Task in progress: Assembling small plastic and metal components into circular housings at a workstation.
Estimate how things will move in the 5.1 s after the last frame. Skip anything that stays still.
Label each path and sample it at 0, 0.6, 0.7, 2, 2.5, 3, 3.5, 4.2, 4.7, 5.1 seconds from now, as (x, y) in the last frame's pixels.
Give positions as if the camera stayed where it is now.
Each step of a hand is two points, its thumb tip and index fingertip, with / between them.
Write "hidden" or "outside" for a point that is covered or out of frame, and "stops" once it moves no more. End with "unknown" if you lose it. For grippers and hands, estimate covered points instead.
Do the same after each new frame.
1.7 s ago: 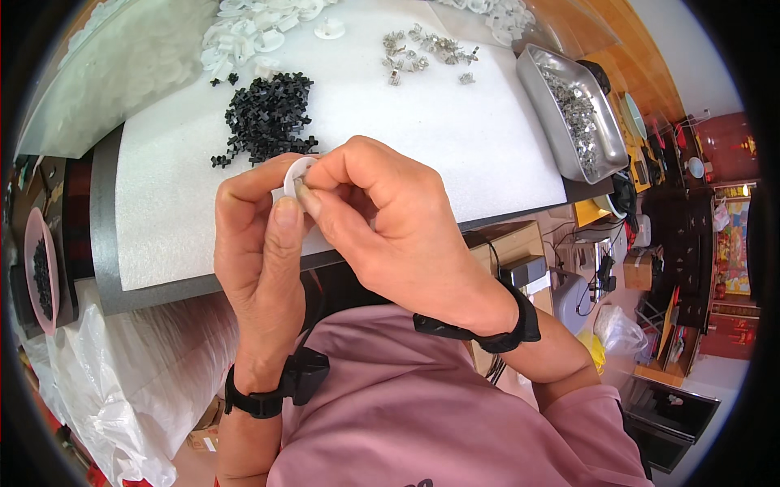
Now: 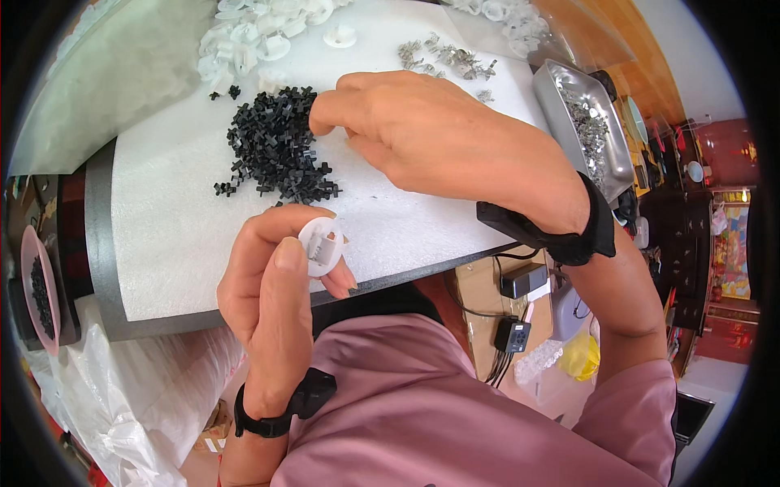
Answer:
white round plastic housing: (321, 246) (274, 237) (269, 237) (280, 227) (288, 228) (298, 227) (296, 230) (300, 223) (300, 233) (312, 246)
small black plastic cross piece: hidden hidden hidden (360, 168) (368, 175) (365, 187) (293, 212) hidden hidden hidden
left hand: (284, 240)/(318, 220) (223, 236)/(275, 204) (217, 235)/(271, 201) (233, 218)/(289, 194) (240, 219)/(295, 197) (251, 208)/(308, 202) (239, 190)/(303, 226) (246, 184)/(306, 226) (252, 187)/(308, 235) (262, 196)/(319, 239)
right hand: (373, 138)/(344, 135) (371, 151)/(353, 147) (376, 148)/(358, 143) (376, 165)/(379, 160) (383, 170)/(386, 165) (363, 182)/(373, 188) (313, 200)/(317, 201) (302, 204)/(334, 194) (324, 218)/(321, 193) (310, 222)/(340, 208)

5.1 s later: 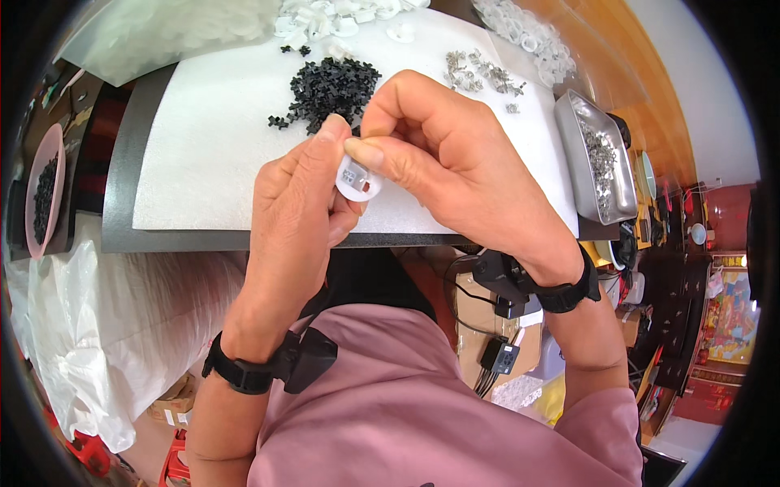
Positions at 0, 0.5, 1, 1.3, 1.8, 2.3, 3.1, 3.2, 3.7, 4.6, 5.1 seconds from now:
white round plastic housing: (358, 177) (365, 186) (365, 187) (368, 176) (366, 172) (370, 160) (376, 170) stops
small black plastic cross piece: hidden hidden hidden hidden hidden (364, 152) (370, 167) (369, 168) hidden hidden hidden
left hand: (328, 120)/(365, 173) (340, 129)/(363, 177) (335, 127)/(378, 179) (338, 126)/(375, 168) (341, 123)/(383, 170) (344, 135)/(386, 145) (359, 145)/(390, 156) (359, 146)/(389, 157) (363, 152)/(391, 152) (359, 155)/(382, 149) (366, 155)/(385, 152)
right hand: (366, 150)/(391, 149) (357, 151)/(370, 149) (360, 144)/(369, 154) (367, 155)/(392, 151) (386, 157)/(392, 151) (398, 160)/(402, 155) (380, 173)/(389, 175) (381, 173)/(391, 177) (386, 169)/(392, 169) (372, 175)/(386, 182) (374, 173)/(386, 184)

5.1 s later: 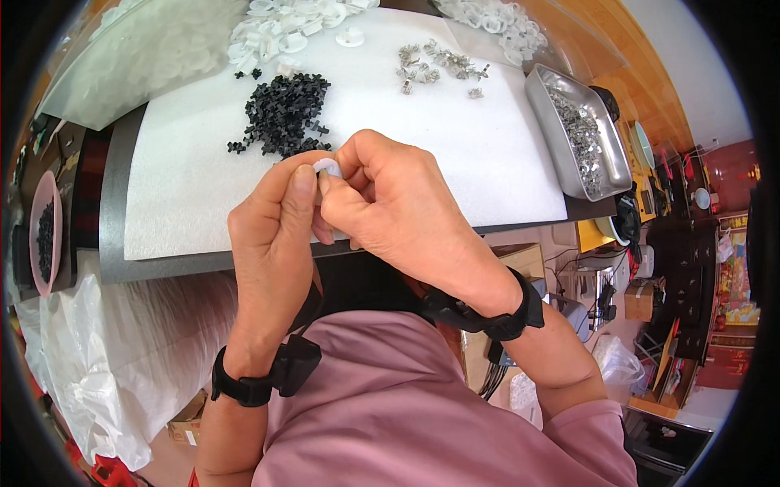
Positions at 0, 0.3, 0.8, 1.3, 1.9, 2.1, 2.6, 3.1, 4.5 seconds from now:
white round plastic housing: (325, 177) (315, 175) (310, 180) (306, 180) (321, 180) (462, 13) hidden hidden hidden
white round plastic housing: (351, 37) (351, 37) (351, 37) (351, 37) (351, 37) (351, 37) (351, 37) (351, 37) (330, 163)
left hand: (309, 167)/(334, 160) (288, 157)/(326, 156) (276, 155)/(319, 154) (275, 152)/(320, 156) (283, 152)/(330, 159) (277, 158)/(328, 156) (311, 172)/(343, 172) (313, 171)/(345, 172) (308, 159)/(332, 145)
right hand: (324, 183)/(340, 191) (332, 167)/(346, 192) (311, 155)/(343, 186) (304, 155)/(334, 187) (335, 166)/(353, 196) (494, 22)/(485, 41) outside (373, 47)/(358, 37) (346, 161)/(367, 186)

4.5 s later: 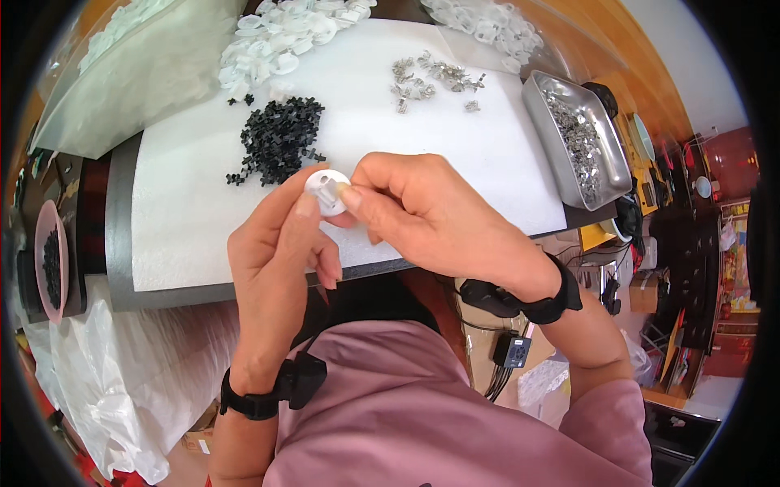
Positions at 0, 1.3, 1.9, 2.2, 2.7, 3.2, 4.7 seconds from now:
white round plastic housing: (327, 192) (315, 214) (313, 213) (312, 213) (313, 213) (317, 212) (318, 218)
small metal contact clip: hidden hidden hidden (452, 109) (454, 120) (452, 134) hidden
left hand: (305, 193)/(328, 174) (278, 201)/(324, 193) unknown
right hand: (342, 196)/(365, 214) (469, 98)/(453, 89) (464, 102)/(446, 98) (470, 110)/(467, 109) (478, 113)/(468, 109) (472, 129)/(478, 136) (363, 238)/(354, 227)

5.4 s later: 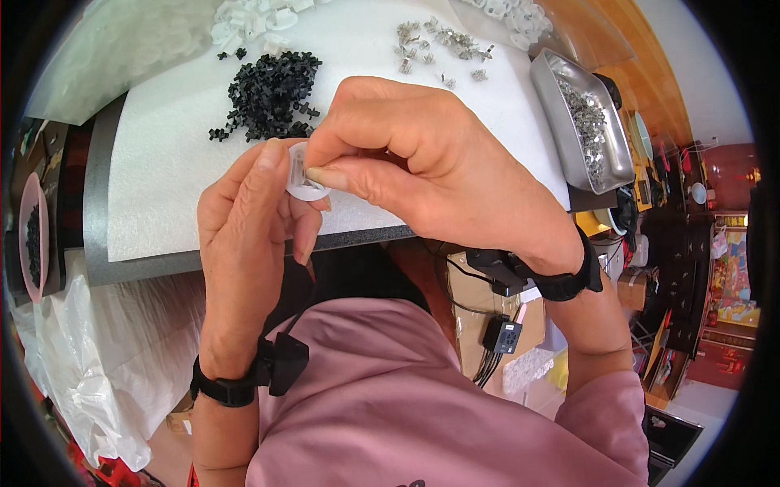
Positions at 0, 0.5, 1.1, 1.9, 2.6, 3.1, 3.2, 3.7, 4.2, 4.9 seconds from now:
small metal contact clip: (311, 181) (303, 188) (305, 173) (305, 169) (305, 167) (306, 165) hidden hidden hidden (311, 171)
right hand: (343, 176)/(336, 167) (354, 202)/(352, 185) (349, 194)/(350, 180) (350, 180)/(337, 171) (364, 208)/(360, 193) (343, 177)/(348, 189) (338, 163)/(343, 182) (327, 162)/(329, 177) (323, 176)/(326, 181) (314, 174)/(330, 173)

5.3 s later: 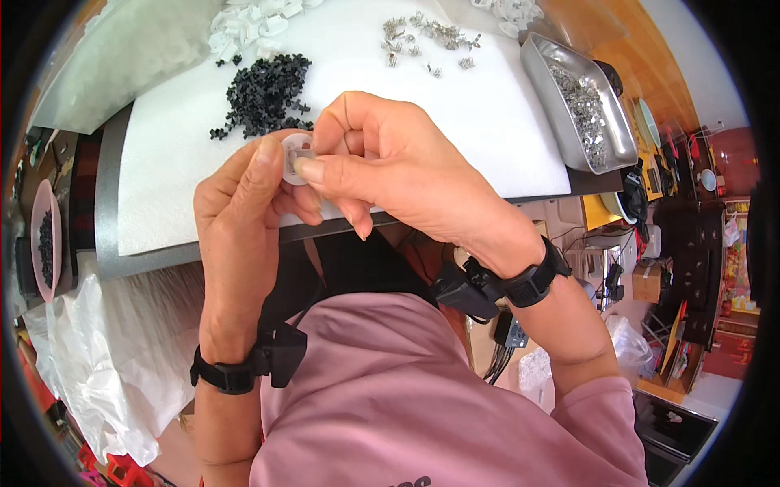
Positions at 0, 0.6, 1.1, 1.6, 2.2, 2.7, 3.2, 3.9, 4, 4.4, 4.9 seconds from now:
white round plastic housing: (299, 158) (287, 164) (281, 160) (279, 170) (287, 183) (281, 175) (281, 176) (277, 173) stops
small metal contact clip: (300, 158) (287, 166) (276, 163) (277, 171) (285, 184) (279, 177) (278, 178) (277, 175) stops
small black plastic cross piece: hidden hidden hidden hidden hidden hidden hidden (351, 108) (352, 109) (359, 110) (343, 123)
left hand: (268, 139)/(309, 136) (256, 146)/(304, 144) (237, 136)/(298, 137) (242, 141)/(301, 150) (253, 149)/(311, 174) (246, 145)/(305, 163) (246, 146)/(302, 160) (241, 145)/(298, 154) (240, 142)/(297, 154) (238, 143)/(295, 153) (237, 136)/(296, 150)
right hand: (304, 163)/(320, 160) (314, 165)/(320, 160) (293, 166)/(306, 142) (313, 129)/(319, 120) (332, 121)/(328, 112) (346, 109)/(338, 108) (342, 113)/(335, 104) (356, 102)/(354, 109) (359, 102)/(355, 109) (364, 97)/(354, 109) (346, 110)/(341, 125)

